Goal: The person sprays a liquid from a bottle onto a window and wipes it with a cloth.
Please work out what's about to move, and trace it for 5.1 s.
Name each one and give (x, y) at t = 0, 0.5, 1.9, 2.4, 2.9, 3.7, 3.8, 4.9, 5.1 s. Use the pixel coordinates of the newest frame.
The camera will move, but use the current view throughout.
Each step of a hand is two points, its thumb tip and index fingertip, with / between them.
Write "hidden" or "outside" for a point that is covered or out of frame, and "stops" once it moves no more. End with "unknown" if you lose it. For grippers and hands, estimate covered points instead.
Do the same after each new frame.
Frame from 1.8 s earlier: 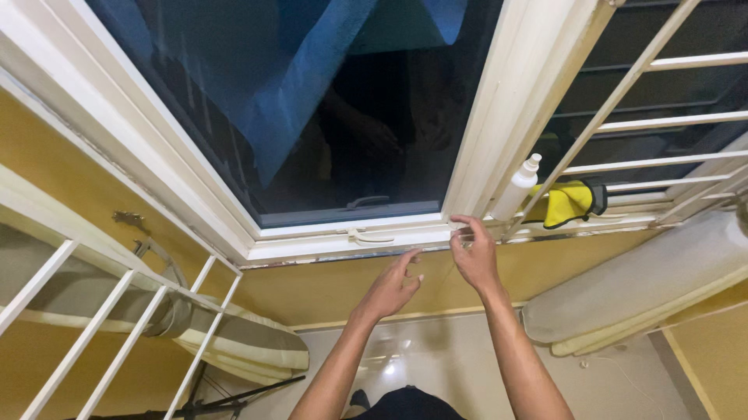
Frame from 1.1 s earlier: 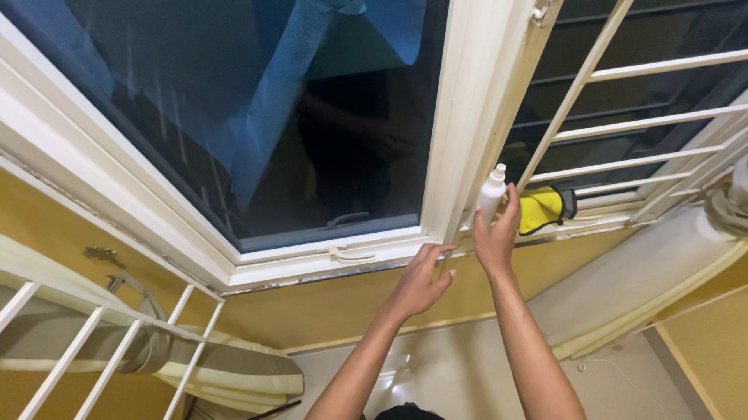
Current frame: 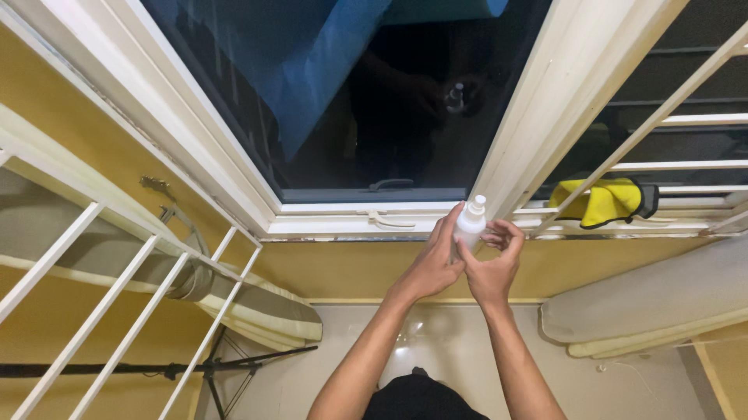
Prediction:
white spray bottle: (470, 226) (412, 251) (368, 278) (365, 282) (360, 309) (314, 269) (301, 262) (346, 242) (373, 234)
yellow cloth with dark trim: (605, 201) (605, 201) (605, 201) (590, 222) (421, 270) (387, 270) (387, 268) (391, 272) (393, 279)
left hand: (460, 260)/(461, 201) (425, 266)/(405, 220) (383, 268)/(354, 235) (378, 267)/(351, 238) (359, 302)/(345, 251) (319, 247)/(287, 237) (305, 239)/(269, 231) (352, 227)/(334, 218) (382, 221)/(368, 213)
right hand: (459, 239)/(498, 220) (429, 262)/(446, 237) unknown

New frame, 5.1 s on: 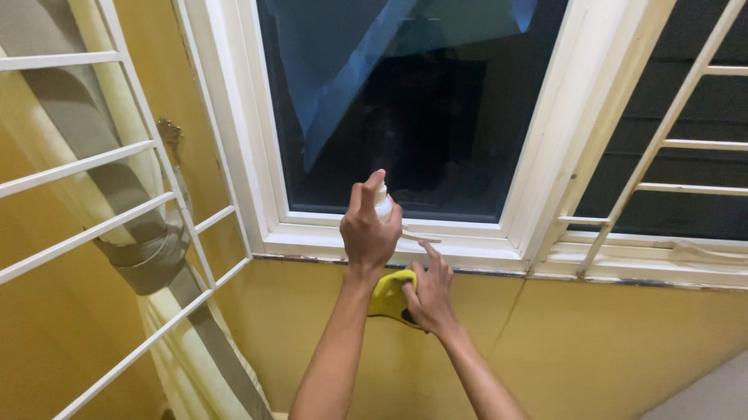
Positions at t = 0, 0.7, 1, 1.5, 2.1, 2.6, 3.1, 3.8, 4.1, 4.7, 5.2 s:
white spray bottle: (381, 210) (489, 196) (374, 161) (307, 240) (475, 245) (595, 237) (636, 185) (632, 171) (628, 171) (630, 170) (618, 167)
yellow cloth with dark trim: (393, 299) (446, 330) (422, 322) (409, 330) (472, 340) (537, 352) (572, 354) (580, 352) (586, 354) (588, 361) (587, 364)
left hand: (392, 200)/(381, 170) (499, 187)/(499, 149) (385, 131)/(355, 99) (312, 213)/(287, 191) (491, 244)/(478, 202) (609, 236)/(585, 176) (660, 186)/(637, 139) (648, 176)/(626, 135) (646, 176)/(620, 139) (653, 172)/(624, 137) (640, 171)/(639, 143)
right hand: (406, 284)/(411, 273) (450, 294)/(451, 277) (439, 290)/(439, 283) (429, 300)/(427, 295) (485, 314)/(485, 308) (549, 326)/(548, 317) (575, 331)/(572, 321) (573, 330)/(574, 317) (580, 333)/(579, 320) (579, 337)/(578, 325) (581, 339)/(579, 328)

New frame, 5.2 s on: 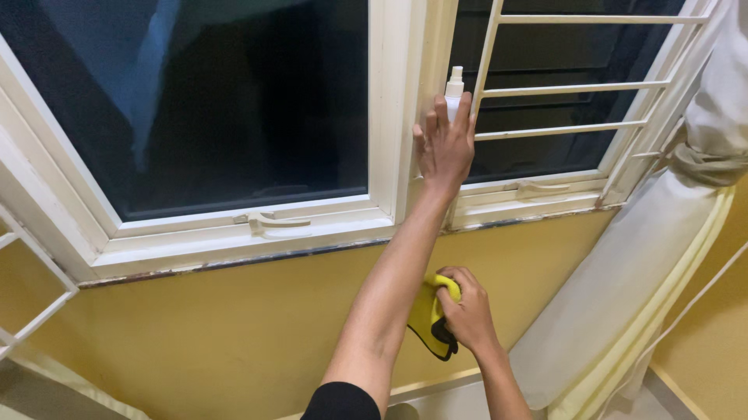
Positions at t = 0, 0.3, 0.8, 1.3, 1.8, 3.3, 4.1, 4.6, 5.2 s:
white spray bottle: (450, 119) (447, 118) (449, 116) (441, 120) (292, 154) stops
yellow cloth with dark trim: (431, 315) (430, 315) (428, 316) (422, 317) (389, 293) (206, 319) (214, 306) (219, 348) (209, 362)
left hand: (470, 121)/(464, 94) (470, 126)/(461, 93) (473, 129)/(466, 91) (473, 150)/(449, 112) (395, 292)/(386, 248) (184, 277)/(203, 271) (202, 280)/(210, 275) (216, 286)/(217, 281) (194, 308)/(212, 307)
right hand: (443, 288)/(441, 277) (443, 288)/(441, 279) (440, 290)/(439, 280) (441, 290)/(439, 280) (398, 270)/(391, 255) (234, 323)/(227, 307) (247, 271)/(280, 269) (253, 360)/(269, 286) (299, 272)/(303, 274)

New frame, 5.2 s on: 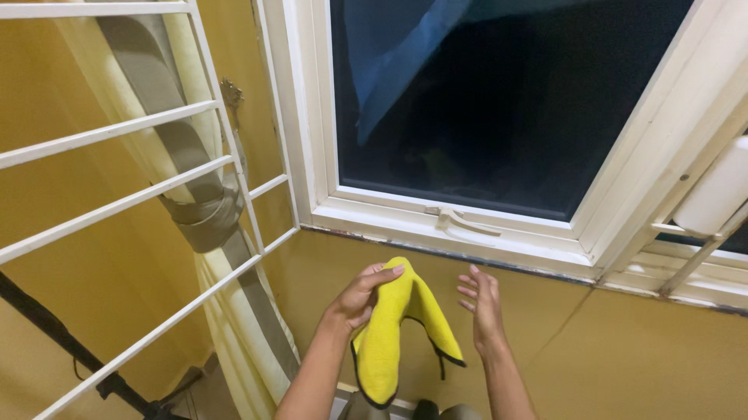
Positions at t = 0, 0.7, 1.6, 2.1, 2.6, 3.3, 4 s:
yellow cloth with dark trim: (397, 321) (414, 312) (415, 277) (324, 158) (405, 160) (378, 159) (416, 133)
left hand: (399, 271)/(409, 275) (382, 269)/(401, 266) (399, 269)/(382, 241) (355, 173)/(329, 149) (438, 184)/(421, 144) (418, 175)/(384, 138) (448, 163)/(417, 113)
right hand: (478, 272)/(471, 273) (436, 288)/(406, 294) (439, 246)/(425, 238) (440, 222)/(452, 215) stops

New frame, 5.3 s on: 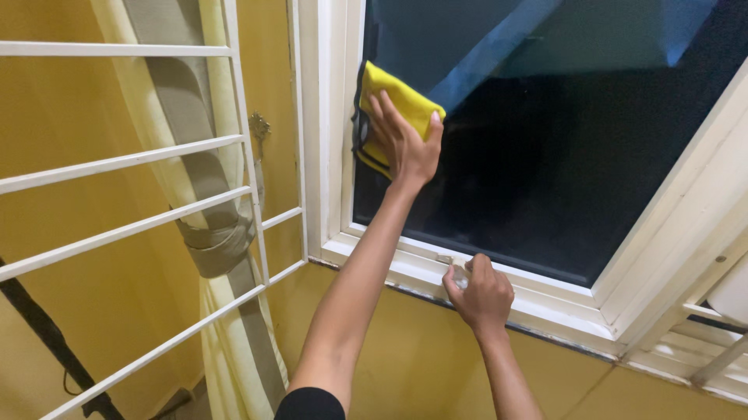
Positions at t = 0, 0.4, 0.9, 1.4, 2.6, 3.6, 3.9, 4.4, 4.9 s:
yellow cloth with dark trim: (395, 120) (417, 159) (409, 197) (431, 207) (408, 179) (491, 183) (440, 213) (448, 169) (422, 204)
left hand: (436, 117)/(381, 90) (451, 190)/(429, 142) (447, 217)/(411, 181) (460, 232)/(446, 194) (443, 183)/(405, 157) (510, 213)/(506, 175) (445, 241)/(451, 210) (477, 191)/(450, 159) (432, 218)/(416, 194)

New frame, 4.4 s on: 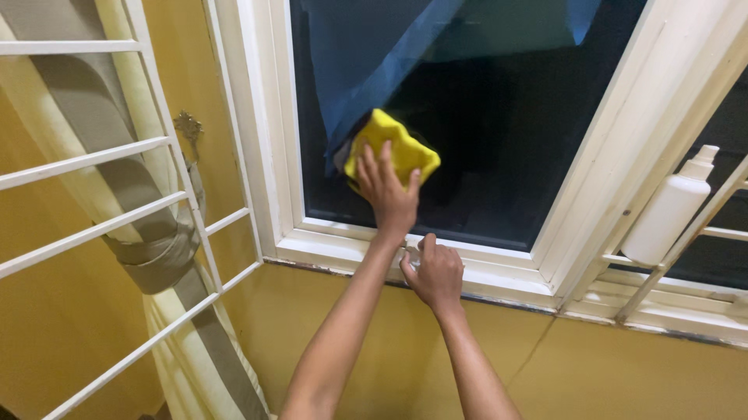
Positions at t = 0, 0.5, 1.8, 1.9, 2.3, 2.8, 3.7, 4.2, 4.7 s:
yellow cloth with dark trim: (387, 155) (367, 192) (398, 155) (405, 183) (362, 198) (362, 197) (389, 108) (397, 181) (386, 88)
left hand: (418, 174)/(387, 144) (378, 205)/(359, 183) (429, 182)/(410, 145) (425, 211)/(420, 176) (384, 211)/(373, 186) (384, 215)/(374, 189) (416, 121)/(393, 82) (414, 205)/(416, 174) (419, 86)/(383, 48)
right hand: (406, 254)/(422, 249) (406, 251)/(421, 250) (408, 252)/(424, 248) (408, 252)/(423, 249) (409, 251)/(423, 250) (408, 250)/(426, 245) (410, 249)/(428, 265) stops

